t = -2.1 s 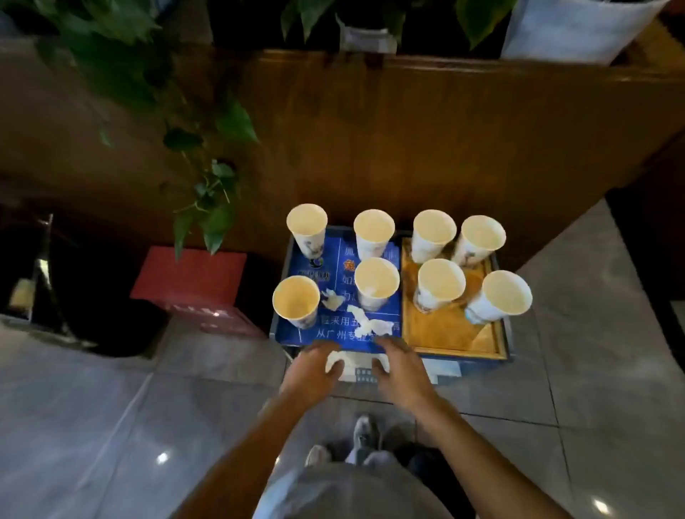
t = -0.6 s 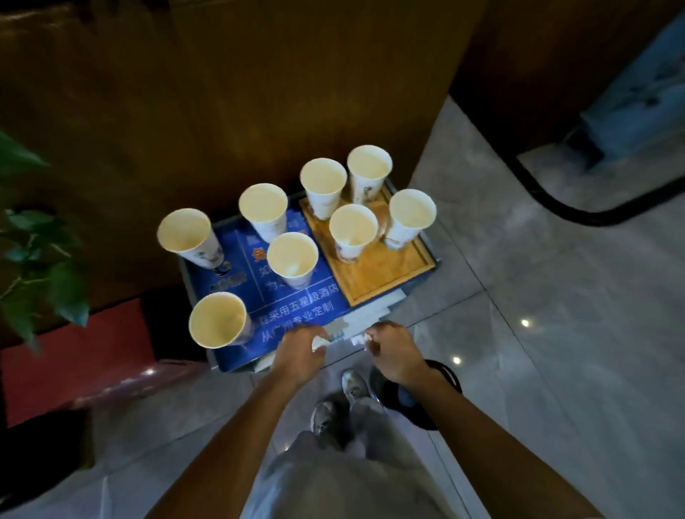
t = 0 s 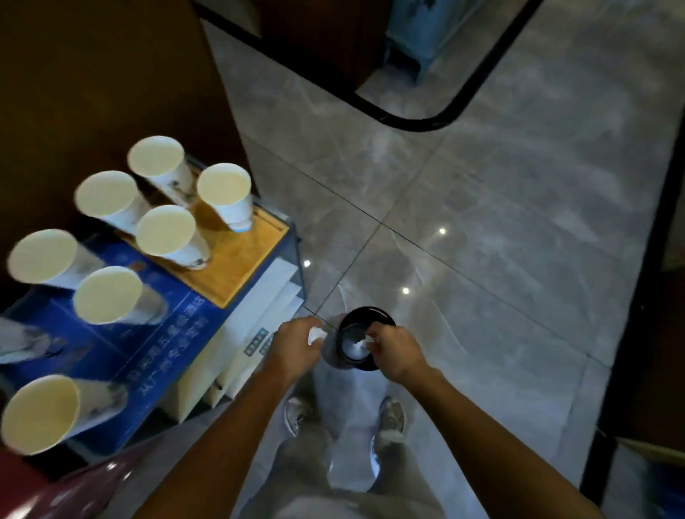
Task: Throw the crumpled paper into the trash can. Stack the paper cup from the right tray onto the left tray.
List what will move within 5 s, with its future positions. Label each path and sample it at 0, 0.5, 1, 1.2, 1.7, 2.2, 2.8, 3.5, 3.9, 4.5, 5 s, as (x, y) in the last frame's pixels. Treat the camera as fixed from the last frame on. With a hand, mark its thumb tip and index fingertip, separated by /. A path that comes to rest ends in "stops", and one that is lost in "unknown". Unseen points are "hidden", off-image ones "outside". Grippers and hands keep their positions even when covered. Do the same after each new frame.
small crumpled white paper: (316, 335) (364, 337) (356, 353) (355, 355) (353, 358) (353, 358) (353, 358) hidden hidden hidden hidden
crumpled white paper wad: (365, 342) (390, 341) (365, 351) (364, 355) (362, 358) (362, 358) (362, 358) hidden hidden hidden hidden
white paper cup: (173, 237) (173, 237) (173, 237) (173, 237) (173, 237) (173, 237) (173, 237) (173, 237) (173, 237) (173, 237) (186, 232)
left hand: (324, 338)/(324, 326) (373, 332)/(371, 322) (357, 350)/(357, 344) (357, 351)/(357, 344) (362, 379)/(360, 376) (391, 428)/(382, 425) (349, 497)/(343, 500) (246, 512)/outside (180, 482)/(182, 475) (126, 291)/(106, 276) (191, 233)/(148, 196)
right hand: (369, 342)/(366, 337) (403, 332)/(400, 328) (371, 349)/(371, 341) (371, 353)/(372, 345) (386, 380)/(383, 373) (424, 427)/(423, 418) (443, 465)/(446, 462) (344, 460)/(352, 451) (250, 418)/(251, 404) (137, 269)/(123, 247) (188, 216)/(165, 174)

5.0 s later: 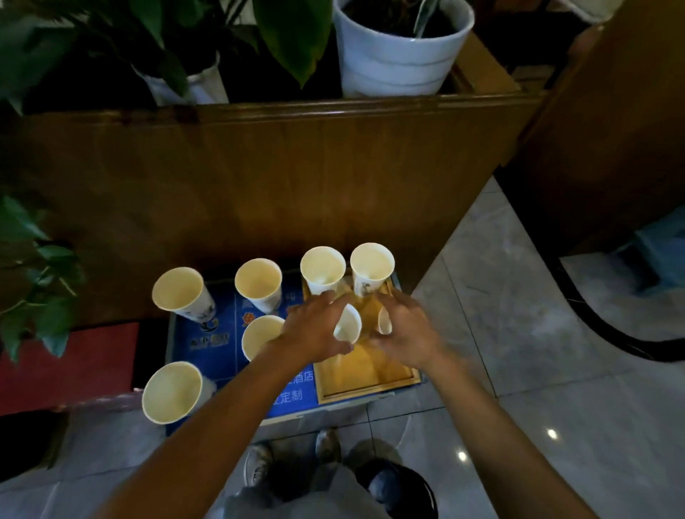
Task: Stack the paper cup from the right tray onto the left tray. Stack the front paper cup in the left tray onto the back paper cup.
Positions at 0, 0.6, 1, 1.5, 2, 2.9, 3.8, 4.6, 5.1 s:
white paper cup: (347, 323) (349, 325) (349, 323) (234, 303) (69, 384) (163, 390) (184, 379) (196, 371) (177, 374)
white paper cup: (386, 320) (387, 327) (392, 325) (356, 282) (272, 303) (270, 337) (261, 341) (266, 355) (275, 360)
left hand: (353, 349)/(348, 296) (351, 354)/(350, 302) (354, 351)/(355, 299) (243, 342)/(234, 249) (80, 434)/(51, 336) (175, 418)/(164, 359) (191, 413)/(187, 350) (207, 401)/(199, 340) (220, 379)/(207, 320)
right hand: (363, 336)/(372, 289) (382, 336)/(393, 292) (382, 345)/(391, 297) (328, 314)/(341, 240) (230, 339)/(244, 267) (241, 370)/(252, 314) (234, 375)/(249, 315) (238, 386)/(263, 327) (237, 370)/(269, 311)

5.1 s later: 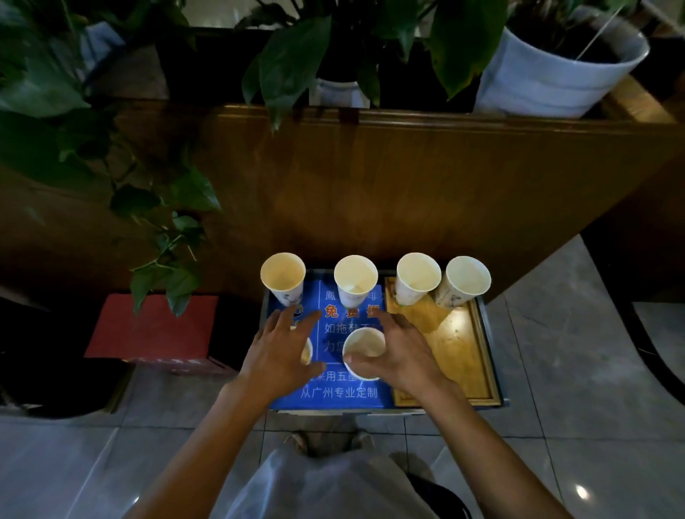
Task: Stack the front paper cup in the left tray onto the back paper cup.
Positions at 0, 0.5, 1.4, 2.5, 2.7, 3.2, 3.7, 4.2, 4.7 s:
white paper cup: (416, 278) (416, 278) (433, 282) (250, 306) (243, 325) (270, 338) (285, 348) (289, 351) (306, 349)
white paper cup: (463, 280) (463, 280) (464, 276) (390, 297) (382, 325) (372, 340) (371, 344) (371, 346) (361, 346)
white paper cup: (283, 372) (283, 372) (283, 372) (283, 372) (283, 372) (283, 372) (283, 372) (283, 372) (275, 336)
left hand: (326, 363)/(319, 306) (423, 312)/(416, 262) (437, 303)/(438, 258) (254, 347)/(241, 261) (245, 363)/(236, 283) (278, 367)/(271, 306) (291, 379)/(288, 319) (296, 379)/(291, 322) (308, 384)/(311, 322)
right hand: (347, 358)/(373, 308) (443, 295)/(461, 260) (454, 293)/(468, 251) (382, 332)/(411, 249) (362, 357)/(389, 281) (352, 367)/(380, 307) (351, 369)/(376, 317) (352, 365)/(379, 319) (344, 375)/(368, 319)

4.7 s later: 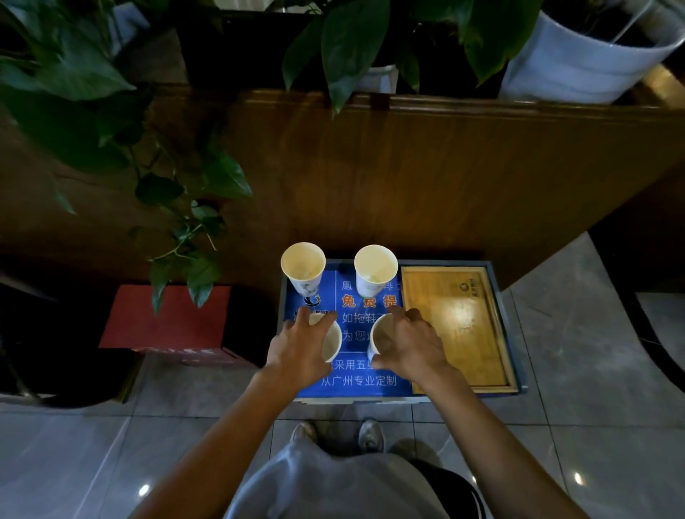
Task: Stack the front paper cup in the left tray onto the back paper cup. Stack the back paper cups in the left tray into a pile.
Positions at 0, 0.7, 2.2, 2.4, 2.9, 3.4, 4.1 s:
white paper cup: (329, 338) (279, 250) (304, 264) (306, 263) (310, 259) stops
white paper cup: (383, 335) (415, 239) (374, 266) (368, 268) (366, 267) (343, 259) (336, 255)
white paper cup: (310, 319) (303, 256) hidden hidden hidden hidden hidden
white paper cup: (374, 348) (382, 250) hidden hidden hidden hidden hidden
white paper cup: (375, 269) (375, 269) (375, 269) (363, 287) (362, 283) (341, 279) (338, 276)
left hand: (333, 372)/(334, 311) (297, 285)/(282, 210) (308, 291)/(309, 244) (312, 286)/(309, 240) stops
right hand: (368, 363)/(390, 308) (397, 268)/(419, 207) (364, 290)/(378, 252) (362, 292)/(375, 254) (357, 294)/(371, 250) (335, 281)/(351, 243) (328, 280)/(344, 239)

